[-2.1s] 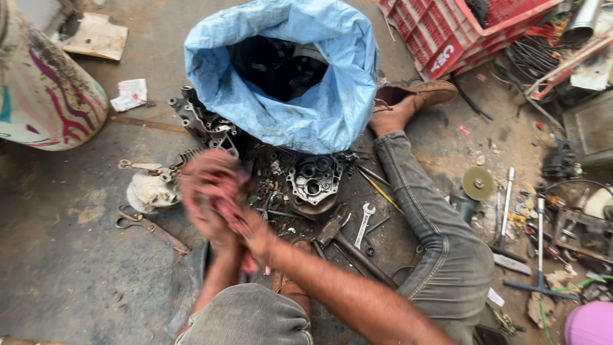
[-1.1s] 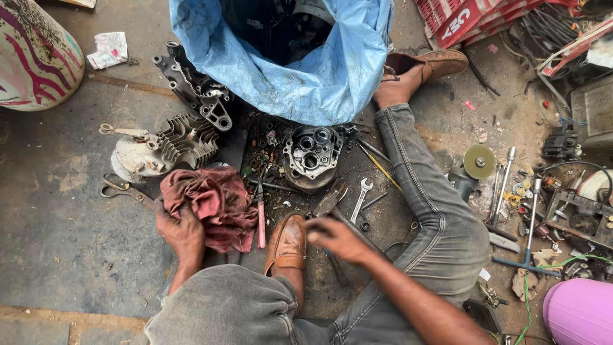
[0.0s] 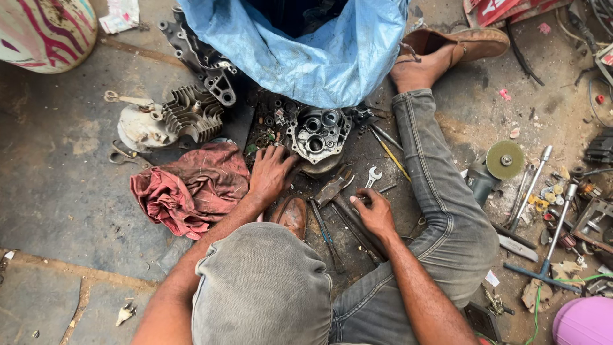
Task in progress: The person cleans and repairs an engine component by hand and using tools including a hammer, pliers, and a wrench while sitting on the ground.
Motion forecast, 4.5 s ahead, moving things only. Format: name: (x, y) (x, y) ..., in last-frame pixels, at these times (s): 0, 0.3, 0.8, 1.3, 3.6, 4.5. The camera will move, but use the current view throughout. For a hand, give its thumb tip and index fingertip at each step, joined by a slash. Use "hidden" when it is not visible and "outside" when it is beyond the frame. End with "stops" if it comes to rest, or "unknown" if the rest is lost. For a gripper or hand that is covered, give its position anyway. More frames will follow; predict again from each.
round metal engine casing: (320, 133) (320, 133) (320, 133) (320, 133) hidden (434, 137)
flat grey-green block with handle: (482, 321) (482, 321) (482, 321) (482, 321) hidden (545, 296)
right hand: (353, 199)/(359, 193) (352, 200)/(359, 192) (352, 200)/(360, 192) (352, 200)/(361, 191) (491, 325)/(496, 334) (598, 293)/(573, 275)

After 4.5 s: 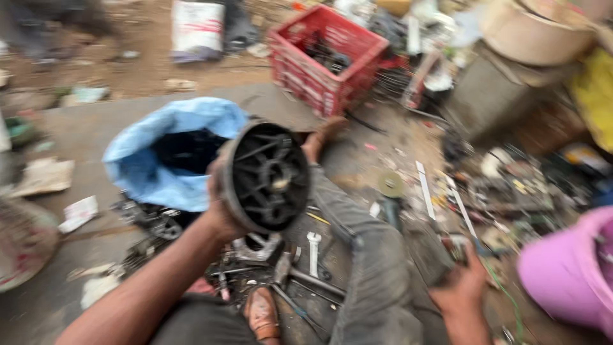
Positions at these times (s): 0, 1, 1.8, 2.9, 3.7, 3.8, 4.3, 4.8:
round metal engine casing: (265, 177) (281, 197) (271, 173) (279, 179) (278, 178) (277, 178) (276, 176) (252, 163)
flat grey-green block with handle: (433, 257) (314, 166) (312, 217) (306, 223) (345, 232) (341, 235) (319, 316) (308, 307)
left hand: (221, 153)/(271, 149) (244, 148)/(292, 151) (217, 139)/(280, 136) (236, 158)/(289, 162) (225, 153)/(281, 158) (225, 153)/(281, 158) (229, 157)/(277, 155) (204, 150)/(261, 141)
right hand: (467, 239)/(450, 237) (345, 167)/(343, 131) (364, 214)/(357, 189) (362, 176)/(340, 172) (399, 184)/(378, 183) (396, 187)/(375, 187) (342, 266)/(302, 215) (314, 284)/(293, 271)

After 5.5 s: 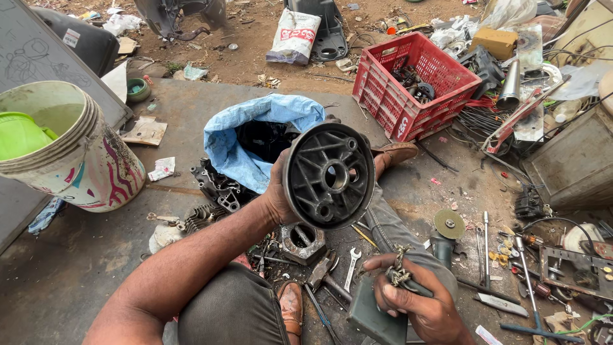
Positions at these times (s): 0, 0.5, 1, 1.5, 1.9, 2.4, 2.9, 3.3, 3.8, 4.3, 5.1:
round metal engine casing: (329, 174) (347, 184) (344, 178) (346, 181) (338, 181) (339, 182) (339, 191) (362, 230) (371, 243) (373, 248) (373, 221)
flat grey-green block with handle: (381, 307) (373, 302) (364, 297) (372, 300) (412, 280) (415, 283) (418, 283) (444, 265) (446, 257) (429, 238) (376, 286)
left hand: (290, 138)/(351, 139) (352, 172)/(317, 141) (356, 173)/(299, 146) (350, 174)/(305, 148) (317, 156)/(353, 159) (296, 149)/(348, 156) (300, 164)/(355, 155) (344, 258)/(382, 165) (345, 286)/(393, 187) (336, 280)/(393, 198) (330, 251)/(397, 184)
right hand: (391, 286)/(370, 265) (379, 279)/(373, 239) (365, 269)/(365, 235) (393, 268)/(385, 233) (468, 263)/(458, 218) (466, 261)/(454, 219) (472, 263)/(462, 221) (524, 276)/(532, 222) (518, 264)/(529, 207) (483, 225)/(493, 184) (384, 264)/(384, 266)

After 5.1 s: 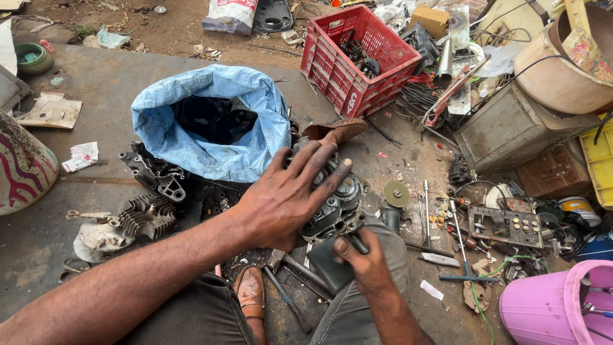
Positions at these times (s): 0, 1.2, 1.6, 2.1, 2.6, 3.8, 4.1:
round metal engine casing: (328, 199) (334, 171) (333, 176) (333, 206) (335, 214) (324, 214) (321, 213)
flat grey-green block with handle: (334, 262) (325, 259) (368, 223) (399, 194) (412, 223) (383, 222) (379, 223)
left hand: (286, 235)/(350, 160) (309, 163)/(301, 145) (316, 173)/(305, 155) (328, 224)/(321, 180) (311, 241)/(321, 182) (317, 236)/(317, 187) (320, 226)/(307, 189)
right hand: (341, 239)/(341, 241) (344, 241)/(335, 238) (400, 239)/(389, 214) (453, 201)/(422, 171) (486, 195)/(443, 181) (431, 204)/(394, 186) (404, 212)/(387, 192)

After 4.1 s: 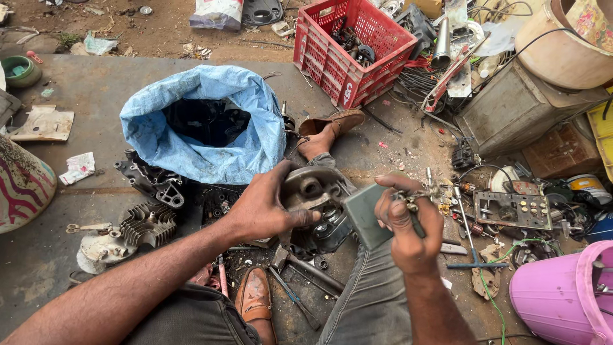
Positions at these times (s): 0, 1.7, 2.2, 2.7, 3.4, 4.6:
round metal engine casing: (317, 206) (278, 209) (236, 229) (244, 251) (233, 228) (247, 220)
flat grey-green block with handle: (373, 215) (451, 342) (450, 323) (394, 287) stops
left hand: (316, 219)/(302, 182) (303, 208)/(283, 181) (229, 238)/(210, 215) (231, 251)/(214, 244) (232, 242)/(222, 222) (253, 247)/(216, 217)
right hand: (399, 201)/(383, 180) (438, 311)/(439, 318) (441, 298)/(470, 313) (419, 244)/(427, 237) (309, 252)/(314, 239) (304, 263)/(311, 247)

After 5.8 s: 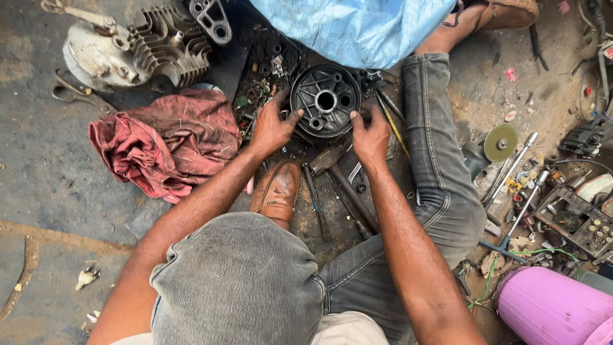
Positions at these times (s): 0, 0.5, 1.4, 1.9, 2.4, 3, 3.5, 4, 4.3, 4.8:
red cloth rag: (165, 142) (165, 142) (165, 142) (165, 142) (165, 142) (165, 142) (165, 145) (167, 148) (161, 144) (93, 166)
round metal engine casing: (325, 101) (334, 97) (377, 96) (376, 89) (351, 94) (314, 104) (326, 97) stops
left hand: (301, 112)/(285, 89) (309, 94)/(301, 72) (349, 93)/(341, 82) (343, 91)/(342, 61) (320, 99)/(308, 67) (297, 130)/(270, 104) (190, 155)/(186, 127) (217, 169)/(196, 158) (193, 134)/(194, 129) (28, 127)/(26, 137)
right hand: (354, 115)/(362, 107) (355, 121)/(368, 114) (382, 128)/(398, 121) (382, 120)/(401, 112) (368, 121)/(386, 110) (349, 111)/(351, 98) (329, 175)/(335, 159) (228, 141)/(196, 131) (219, 146)/(185, 151) (243, 179)/(239, 167)

